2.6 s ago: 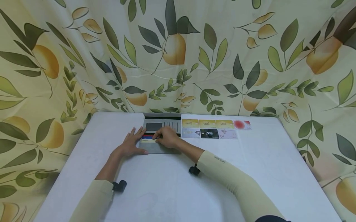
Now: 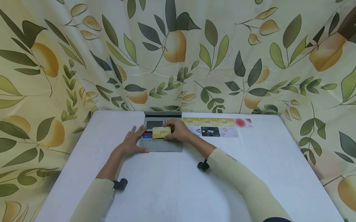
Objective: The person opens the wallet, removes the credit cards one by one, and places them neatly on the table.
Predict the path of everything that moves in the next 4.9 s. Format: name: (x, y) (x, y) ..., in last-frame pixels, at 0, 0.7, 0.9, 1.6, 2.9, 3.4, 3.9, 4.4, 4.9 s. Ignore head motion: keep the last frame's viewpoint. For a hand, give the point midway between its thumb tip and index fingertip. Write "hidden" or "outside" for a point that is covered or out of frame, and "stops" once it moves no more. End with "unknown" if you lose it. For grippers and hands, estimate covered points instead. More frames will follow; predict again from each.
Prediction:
gold card: (161, 133) (170, 132) (173, 132) (185, 133) (204, 133) (212, 132) (220, 132) (228, 132) (236, 132)
right hand: (170, 132) (178, 132) (181, 132) (193, 133) (212, 133) (221, 132) (230, 131) (238, 132) (246, 133)

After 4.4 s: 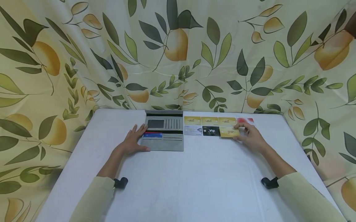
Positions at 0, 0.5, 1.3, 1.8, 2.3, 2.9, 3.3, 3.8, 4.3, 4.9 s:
gold card: (230, 132) (238, 132) (248, 132) stops
right hand: (240, 132) (248, 132) (259, 132) (261, 133) (260, 134) stops

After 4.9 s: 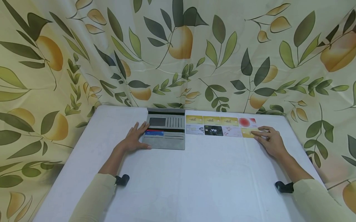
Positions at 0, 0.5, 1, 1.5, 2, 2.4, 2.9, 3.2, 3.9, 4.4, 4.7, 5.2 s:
right hand: (260, 134) (260, 134) (260, 134) (261, 133) (255, 128) (246, 128) (234, 129) (226, 130) (210, 132) (201, 131) (194, 130) (185, 132)

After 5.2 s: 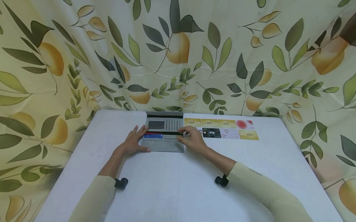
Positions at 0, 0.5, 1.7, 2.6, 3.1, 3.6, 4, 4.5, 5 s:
blue VIP card: (153, 136) (153, 136) (153, 137) (153, 137) (153, 136) (153, 136) (153, 134) (155, 128) (158, 130)
right hand: (184, 135) (177, 134) (165, 136) (163, 137) (163, 135) (163, 132) (163, 130) (166, 123) (169, 125)

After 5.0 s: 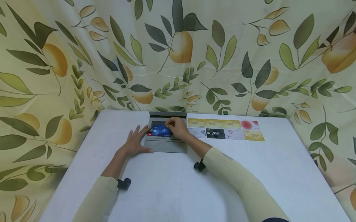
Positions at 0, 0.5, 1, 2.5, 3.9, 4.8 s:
blue VIP card: (161, 131) (163, 130) (168, 130) (184, 135) (197, 143) (197, 143)
right hand: (172, 125) (171, 130) (177, 130) (193, 136) (206, 143) (206, 144)

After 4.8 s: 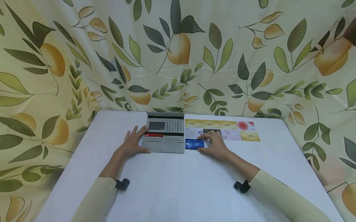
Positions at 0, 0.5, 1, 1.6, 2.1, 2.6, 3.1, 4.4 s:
right hand: (204, 144) (204, 144) (203, 143) (204, 144) (204, 144) (204, 144) (202, 143) (187, 141)

